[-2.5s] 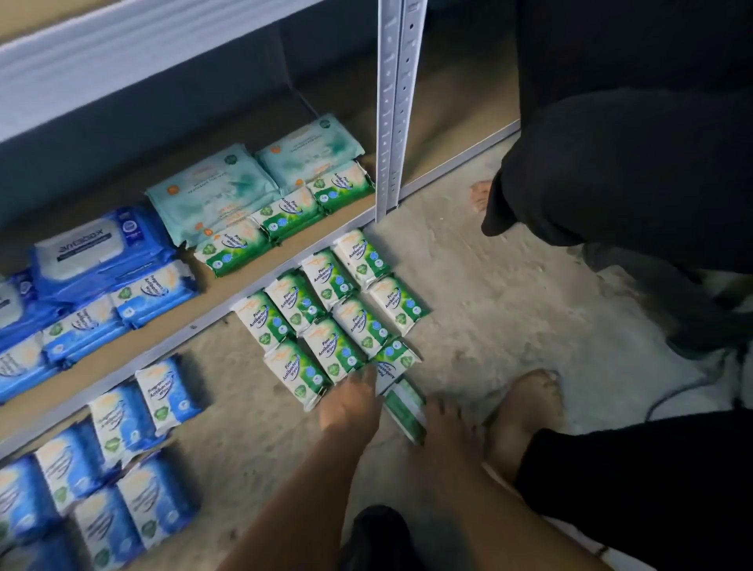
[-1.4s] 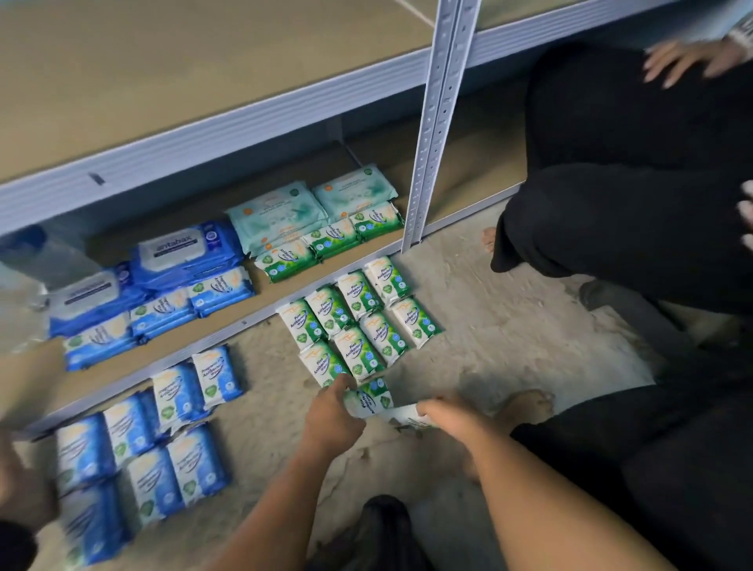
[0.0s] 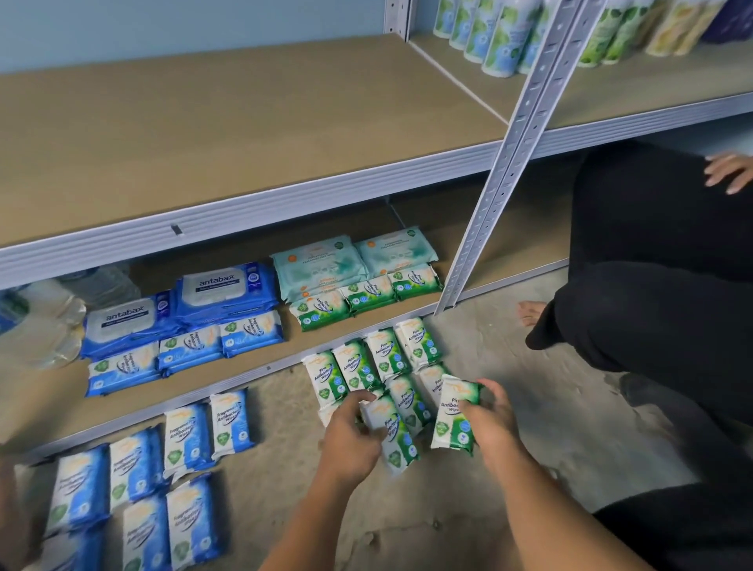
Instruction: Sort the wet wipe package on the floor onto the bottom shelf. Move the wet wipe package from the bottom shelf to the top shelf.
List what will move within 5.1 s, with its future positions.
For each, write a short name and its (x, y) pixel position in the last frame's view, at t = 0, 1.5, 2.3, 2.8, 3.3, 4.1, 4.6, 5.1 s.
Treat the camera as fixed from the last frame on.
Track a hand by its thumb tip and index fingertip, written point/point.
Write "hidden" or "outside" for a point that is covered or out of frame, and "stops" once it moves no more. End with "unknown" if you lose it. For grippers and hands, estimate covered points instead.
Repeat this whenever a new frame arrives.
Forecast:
small green wipe pack: (391, 432) (378, 412) (380, 416) (376, 422) stops
small green wipe pack: (455, 413) (455, 384) (441, 389) (423, 388) stops
left hand: (382, 433)/(378, 403) (417, 413)/(412, 379) (394, 404)/(386, 375) (260, 394)/(263, 379) (158, 395)/(163, 377) (180, 300)/(174, 296) (199, 296)/(185, 296) (205, 287)/(186, 291)
right hand: (459, 407)/(471, 383) (454, 375)/(460, 358) (444, 380)/(451, 372) (342, 368)/(339, 357) (254, 326)/(254, 318) (242, 281)/(249, 268) (228, 284)/(264, 269) (234, 284)/(269, 260)

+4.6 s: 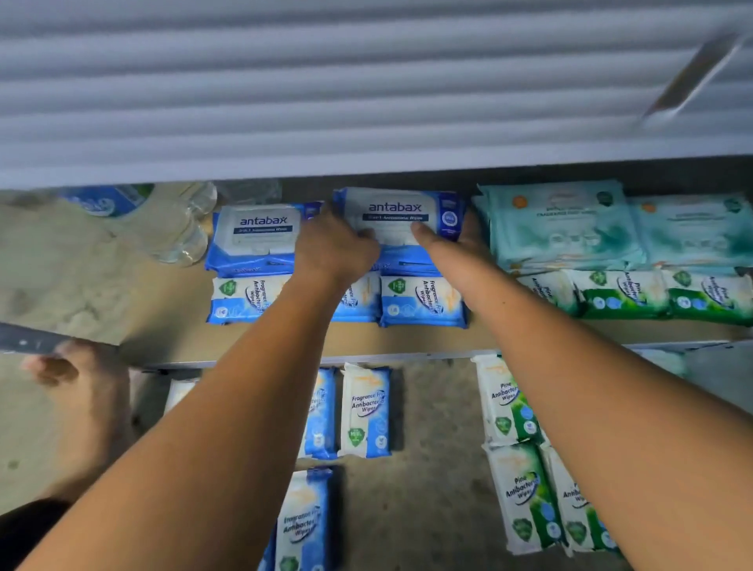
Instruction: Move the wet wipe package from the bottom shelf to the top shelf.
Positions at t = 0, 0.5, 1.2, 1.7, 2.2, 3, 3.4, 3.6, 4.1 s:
stack of three blue Antabax wipe packs: (398, 224) (398, 224) (413, 233) (555, 450) hidden hidden hidden hidden outside
left hand: (365, 229)/(342, 220) (373, 215)/(342, 211) (384, 236)/(338, 194) (478, 439)/(358, 266) unknown
right hand: (412, 221)/(458, 206) (420, 223)/(476, 194) (435, 235)/(498, 172) (596, 462)/outside unknown

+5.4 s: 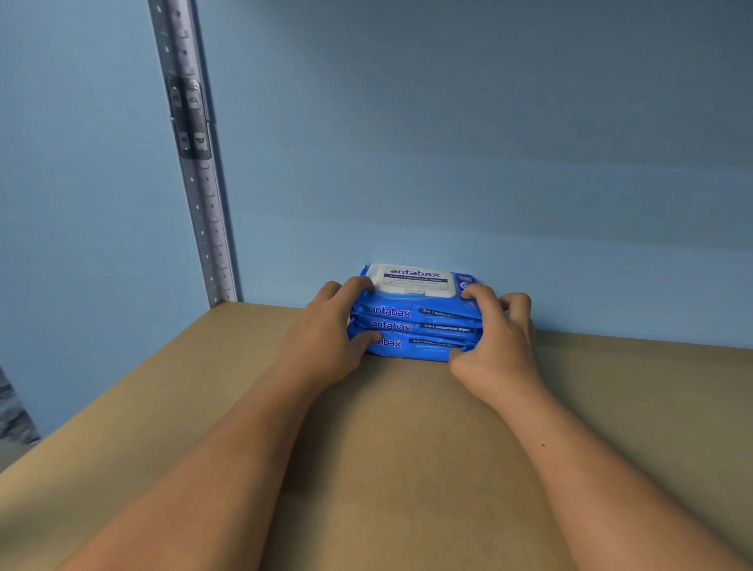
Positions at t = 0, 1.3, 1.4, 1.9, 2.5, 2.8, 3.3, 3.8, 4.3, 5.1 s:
left hand: (377, 331)/(371, 289) (302, 543)/(348, 453) outside/(322, 567) outside outside outside outside outside outside unknown
right hand: (461, 349)/(463, 295) (492, 556)/(467, 478) outside outside outside outside outside outside/(411, 556) outside outside

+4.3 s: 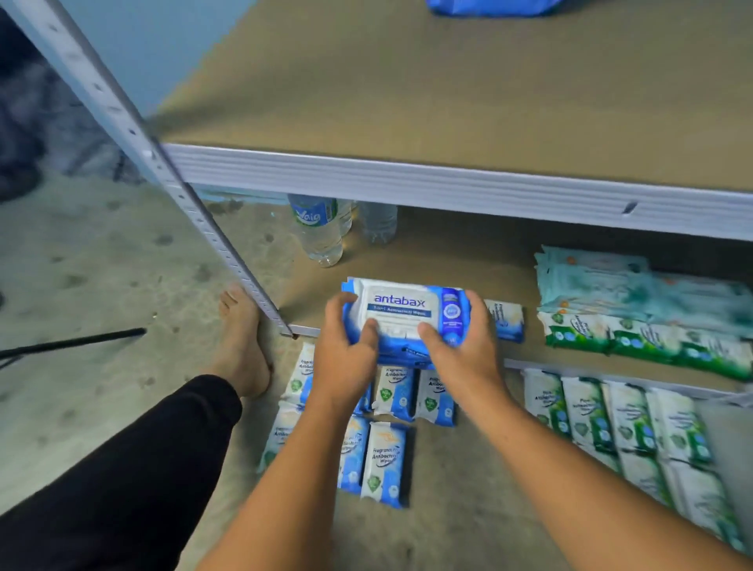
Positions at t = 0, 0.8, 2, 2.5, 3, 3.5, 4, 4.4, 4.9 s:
stack of two blue Antabax wipe packs: (407, 318) outside (430, 73) (348, 34) outside outside outside outside outside
left hand: (370, 322)/(360, 299) outside (383, 166)/(391, 75) (300, 69)/outside (302, 13)/outside outside outside (311, 22)/outside (287, 349)/(311, 330)
right hand: (422, 326)/(463, 292) outside (475, 160)/(478, 55) (397, 91)/(384, 21) outside outside outside (397, 15)/(386, 7) (433, 306)/(421, 300)

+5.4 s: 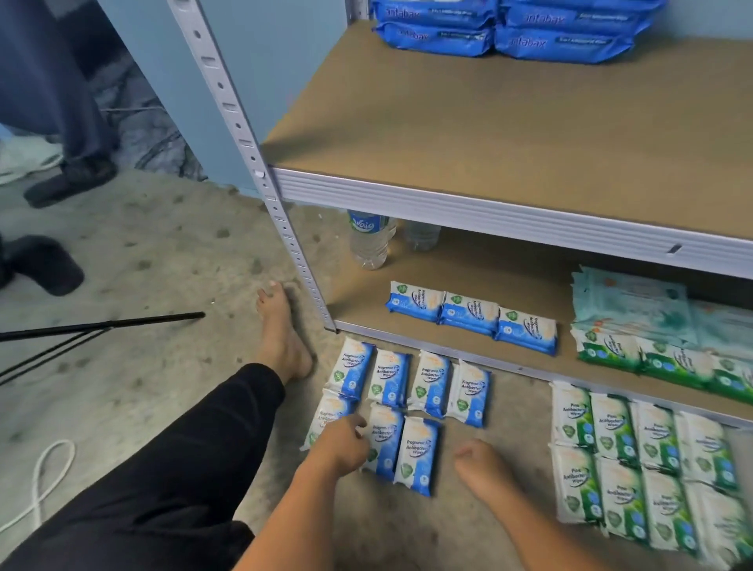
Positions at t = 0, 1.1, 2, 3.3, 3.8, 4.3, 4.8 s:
pair of small blue-white wipe packs: (382, 441) (403, 432) (477, 156) (450, 147) (402, 119) (363, 75) (362, 70)
pair of small blue-white wipe packs: (416, 454) (437, 447) (610, 169) (545, 145) (485, 135) (406, 89) (403, 77)
left hand: (360, 437)/(367, 424) (409, 426)/(397, 417) (517, 116)/(472, 91) (474, 172)/(488, 118) (393, 137)/(416, 97) (341, 95)/(372, 55) (350, 85)/(355, 42)
right hand: (457, 461)/(452, 464) (437, 441)/(443, 434) (638, 127)/(687, 68) (563, 173)/(559, 135) (497, 160)/(481, 134) (405, 90)/(393, 72) (403, 90)/(404, 38)

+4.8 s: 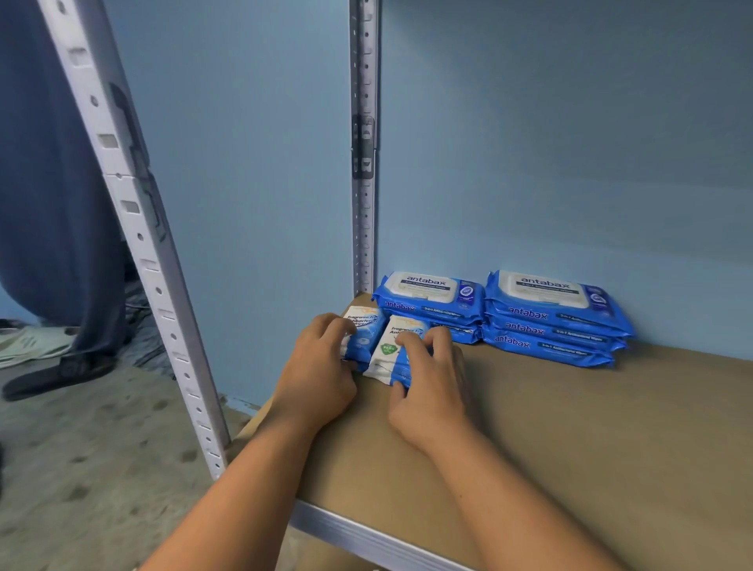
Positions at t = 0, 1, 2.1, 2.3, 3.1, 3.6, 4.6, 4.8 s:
pair of small blue-white wipe packs: outside outside outside outside outside outside (505, 568) (497, 524)
pair of small blue-white wipe packs: outside outside outside outside outside outside (633, 542) (575, 513)
left hand: (344, 366)/(354, 332) (340, 366)/(349, 326) outside outside outside outside (523, 520)/(451, 427) (505, 479)/(450, 419)
right hand: (395, 381)/(398, 338) (402, 375)/(419, 329) outside outside outside outside (650, 546)/(672, 482) (577, 509)/(608, 458)

